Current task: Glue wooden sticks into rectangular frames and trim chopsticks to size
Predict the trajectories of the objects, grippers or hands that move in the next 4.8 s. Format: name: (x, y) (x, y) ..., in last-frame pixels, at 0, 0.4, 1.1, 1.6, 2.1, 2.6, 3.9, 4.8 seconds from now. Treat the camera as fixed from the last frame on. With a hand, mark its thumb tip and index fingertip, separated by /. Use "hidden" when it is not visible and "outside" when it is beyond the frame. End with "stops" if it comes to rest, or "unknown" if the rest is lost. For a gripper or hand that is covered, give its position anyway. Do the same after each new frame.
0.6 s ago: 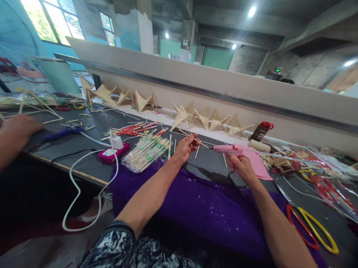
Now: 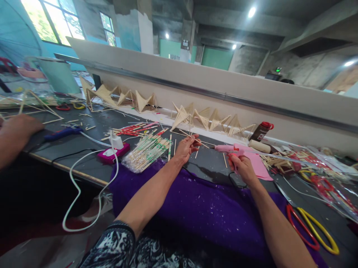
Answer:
pink hot glue gun: (232, 151) (244, 145) (257, 161) (254, 163) stops
wooden stick: (196, 141) (194, 138) (201, 142) (210, 143) (216, 145) (219, 147) (220, 151) (209, 162)
left hand: (195, 138)/(198, 137) (195, 136)/(197, 136) (203, 141)/(205, 139) (214, 145)/(215, 141) (220, 145)/(216, 142) (224, 149)/(222, 149) (199, 155)/(201, 155) (196, 152)/(200, 152)
right hand: (231, 155)/(231, 167) (245, 150)/(239, 155) (257, 159)/(257, 161) (257, 162)/(261, 169) (258, 162)/(264, 168) (233, 158)/(229, 157) (226, 158)/(224, 158) (221, 165)/(219, 166)

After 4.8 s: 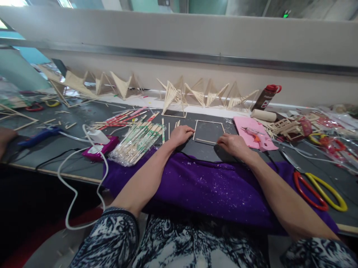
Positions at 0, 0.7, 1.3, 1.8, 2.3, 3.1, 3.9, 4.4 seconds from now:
left hand: (192, 133)/(196, 133) (192, 135)/(197, 133) (192, 135)/(197, 134) (192, 136)/(197, 134) (194, 141)/(197, 134) stops
right hand: (221, 143)/(219, 144) (216, 145)/(216, 145) (216, 145)/(216, 145) (215, 143)/(216, 144) (215, 145)/(217, 146) (231, 135)/(229, 135) (228, 139)/(223, 140) (224, 145)/(221, 143)

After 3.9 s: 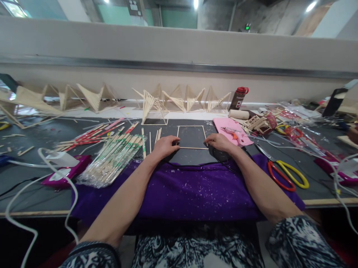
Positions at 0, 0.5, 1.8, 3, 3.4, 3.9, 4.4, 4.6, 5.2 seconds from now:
right hand: (210, 142)/(205, 143) (206, 148)/(204, 147) (207, 147)/(207, 148) (211, 147)/(208, 144) (208, 148)/(206, 146) stops

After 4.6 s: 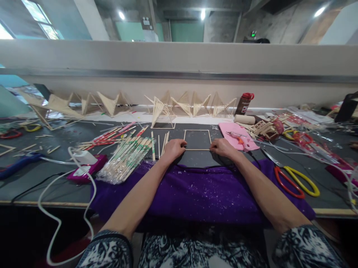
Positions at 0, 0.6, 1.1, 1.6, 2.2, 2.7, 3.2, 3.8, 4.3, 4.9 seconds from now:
left hand: (184, 149)/(186, 144) (184, 148)/(187, 144) (184, 149)/(187, 144) (184, 148)/(186, 144) (178, 143)/(181, 140) (180, 152)/(184, 146) (181, 150)/(183, 148) (181, 148)/(183, 145) (181, 150)/(183, 150) (170, 141)/(172, 137)

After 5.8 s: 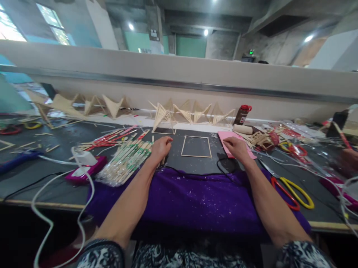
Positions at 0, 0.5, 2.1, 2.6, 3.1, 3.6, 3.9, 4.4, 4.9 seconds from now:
pink hot glue gun: (242, 145) (242, 145) (239, 146) (247, 133) (208, 141) (192, 150) stops
left hand: (169, 143)/(172, 141) (194, 152)/(196, 143) (189, 147)/(189, 146) (189, 147)/(189, 146) (172, 146)/(176, 143) (176, 153)/(185, 146) stops
right hand: (225, 143)/(223, 142) (199, 153)/(195, 150) (241, 154)/(245, 155) (245, 140)/(245, 143) (213, 149)/(211, 146) (198, 152)/(199, 158) (196, 153)/(198, 159) (197, 154)/(201, 160) (197, 154)/(202, 160)

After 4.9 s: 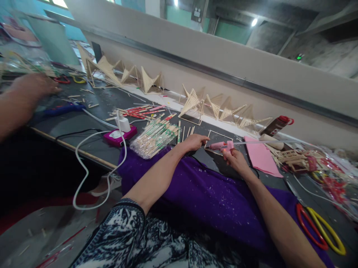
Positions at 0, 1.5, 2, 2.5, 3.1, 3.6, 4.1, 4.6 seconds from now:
pink hot glue gun: (224, 147) (230, 146) (259, 144) (263, 156) (260, 158) stops
right hand: (223, 151)/(225, 159) (230, 150)/(227, 155) (266, 145)/(257, 148) (267, 155)/(263, 158) (266, 166)/(265, 166) unknown

